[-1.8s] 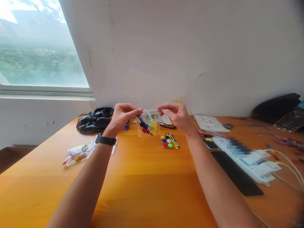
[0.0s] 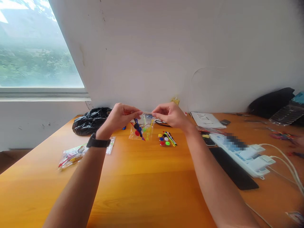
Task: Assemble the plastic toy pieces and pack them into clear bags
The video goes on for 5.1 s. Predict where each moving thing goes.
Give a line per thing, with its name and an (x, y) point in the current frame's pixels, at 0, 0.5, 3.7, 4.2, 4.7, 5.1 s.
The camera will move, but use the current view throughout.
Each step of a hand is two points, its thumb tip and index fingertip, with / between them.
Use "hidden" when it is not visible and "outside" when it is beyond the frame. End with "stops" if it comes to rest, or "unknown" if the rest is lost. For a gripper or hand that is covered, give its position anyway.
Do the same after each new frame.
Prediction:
clear bag filled with toy pieces: (142, 127) (144, 125) (118, 149) stops
empty clear zip bag: hidden hidden (142, 120) (140, 120) (144, 116) (154, 121)
left hand: (144, 114)/(142, 117) (144, 114)/(139, 116) (129, 134)/(126, 134) (139, 131)/(142, 128) (142, 109)/(137, 109) (152, 118)/(148, 120)

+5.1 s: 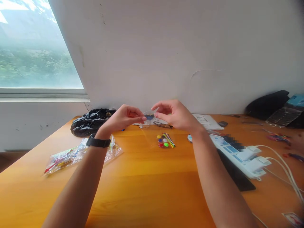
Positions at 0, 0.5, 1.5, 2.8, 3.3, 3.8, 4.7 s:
empty clear zip bag: (150, 123) (142, 118) (143, 117) (146, 119) (145, 115) (146, 115) (142, 118)
left hand: (148, 119)/(144, 121) (140, 107)/(139, 111) (135, 107)/(134, 106) (143, 115)/(142, 109) (140, 103)/(139, 102) (137, 103)/(141, 107) (143, 126)/(150, 123)
right hand: (154, 114)/(153, 112) (150, 125)/(146, 113) (156, 114)/(158, 106) (150, 112)/(152, 107) (154, 107)/(160, 103) (154, 105)/(158, 101) (146, 126)/(146, 129)

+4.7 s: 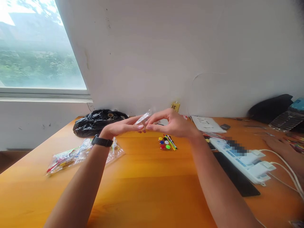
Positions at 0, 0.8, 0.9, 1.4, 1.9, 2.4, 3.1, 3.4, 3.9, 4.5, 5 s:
empty clear zip bag: hidden (155, 134) (155, 135) (154, 133) hidden (141, 126) (139, 141) (136, 142) stops
white toy disc: (166, 142) (166, 142) (166, 142) (166, 142) (166, 142) (166, 142) (166, 142) (166, 142) (167, 142) (156, 125) (151, 117)
white toy stick: (172, 142) (172, 142) (172, 142) (172, 142) (172, 142) (172, 142) (172, 142) (172, 141) (170, 138) (157, 122) (155, 108)
left hand: (145, 128)/(152, 125) (161, 147)/(166, 131) (161, 148)/(166, 131) (156, 151)/(166, 136) (147, 139)/(153, 127) (143, 137)/(147, 123) (137, 148)/(144, 128) (137, 149)/(143, 129) (144, 141)/(146, 131) (153, 132)/(155, 122) (153, 119)/(153, 116)
right hand: (148, 128)/(148, 131) (159, 174)/(143, 154) (158, 174)/(139, 152) (156, 168)/(140, 145) (153, 141)/(141, 125) (165, 137)/(163, 135) (171, 144)/(173, 140) (171, 139)/(172, 138) (168, 142)/(168, 141) (157, 127)/(161, 128) (154, 115)/(153, 115)

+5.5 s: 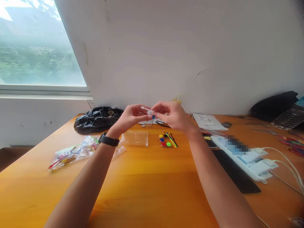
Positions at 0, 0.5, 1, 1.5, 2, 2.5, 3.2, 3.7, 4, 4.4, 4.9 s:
white toy disc: (150, 114) (150, 116) (149, 116) (150, 115) (149, 116) (150, 116) (151, 117) (149, 137) (147, 148) (148, 144) (143, 140)
white toy stick: (148, 110) (150, 113) (149, 112) (151, 112) (152, 114) (152, 115) (153, 116) (149, 139) (148, 149) (147, 145) (143, 141)
left hand: (153, 117)/(153, 111) (151, 113)/(152, 114) (149, 113)/(151, 114) (150, 113)/(151, 114) (150, 111)/(150, 114) (152, 115)/(152, 115) (154, 116)/(152, 114) (146, 136)/(148, 135) (149, 148)/(150, 145) (149, 145)/(149, 145) (143, 140)/(143, 144)
right hand: (152, 112)/(152, 113) (152, 114)/(152, 117) (151, 111)/(149, 113) (154, 110)/(155, 113) (155, 114)/(156, 114) (155, 115)/(157, 116) (154, 116)/(156, 117) (155, 134)/(154, 135) (156, 139)/(152, 138) (166, 132)/(172, 153) (181, 125)/(177, 136)

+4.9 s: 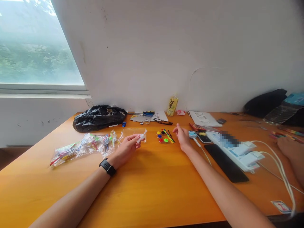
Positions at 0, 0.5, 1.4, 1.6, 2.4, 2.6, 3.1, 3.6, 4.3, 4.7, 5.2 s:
white toy disc: (142, 136) (140, 133) (145, 138) (146, 139) (145, 137) (145, 137) (147, 142) (152, 157) (156, 138) stops
white toy stick: (142, 137) (140, 131) (146, 138) (147, 139) (146, 137) (146, 137) (148, 142) (154, 158) (156, 137) stops
green toy disc: (166, 140) (166, 140) (166, 140) (166, 140) (166, 140) (166, 140) (166, 140) (166, 140) (167, 140) (153, 145) (152, 147)
green toy stick: (169, 137) (169, 137) (169, 137) (169, 137) (169, 137) (169, 137) (169, 137) (169, 137) (169, 139) (157, 143) (156, 138)
left hand: (142, 136)/(142, 140) (138, 134)/(138, 133) (146, 141)/(144, 139) (148, 142)/(145, 140) (146, 140)/(143, 138) (146, 140)/(144, 138) (151, 145)/(148, 138) (156, 159)/(155, 156) (155, 160)/(158, 159) (154, 144)/(156, 145) (153, 147)/(154, 145)
right hand: (178, 122)/(175, 132) (169, 128)/(169, 133) (157, 133)/(153, 138) (157, 133)/(159, 146) (177, 122)/(178, 131) (169, 130)/(170, 133) (167, 135)/(169, 137) (169, 134)/(169, 136) (166, 142)/(168, 141) (153, 147)/(154, 145) (156, 142)/(155, 140)

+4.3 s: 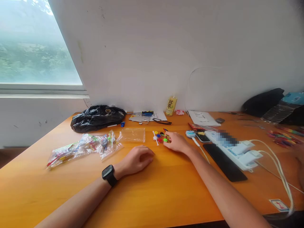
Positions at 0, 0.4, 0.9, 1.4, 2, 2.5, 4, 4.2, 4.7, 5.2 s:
green toy disc: (165, 140) (151, 144) (149, 148) (150, 147) (147, 145) (147, 144) (143, 141) stops
green toy stick: (168, 139) (155, 142) (154, 137) (148, 141) (143, 143) (143, 143) (140, 141) (140, 142) (144, 142) (144, 143)
left hand: (154, 160)/(157, 158) (152, 144)/(154, 145) (152, 146)/(153, 144) (150, 147)/(151, 144) (153, 148)/(152, 143) (152, 147)/(151, 143) (143, 139)/(145, 139) stops
right hand: (165, 142)/(167, 140) (152, 147)/(152, 144) (154, 142)/(154, 140) (153, 143)/(149, 143) (149, 144)/(147, 142) (149, 145)/(149, 143) (157, 134)/(160, 149) (170, 124)/(170, 142) (167, 132)/(169, 135) (167, 138)/(169, 138)

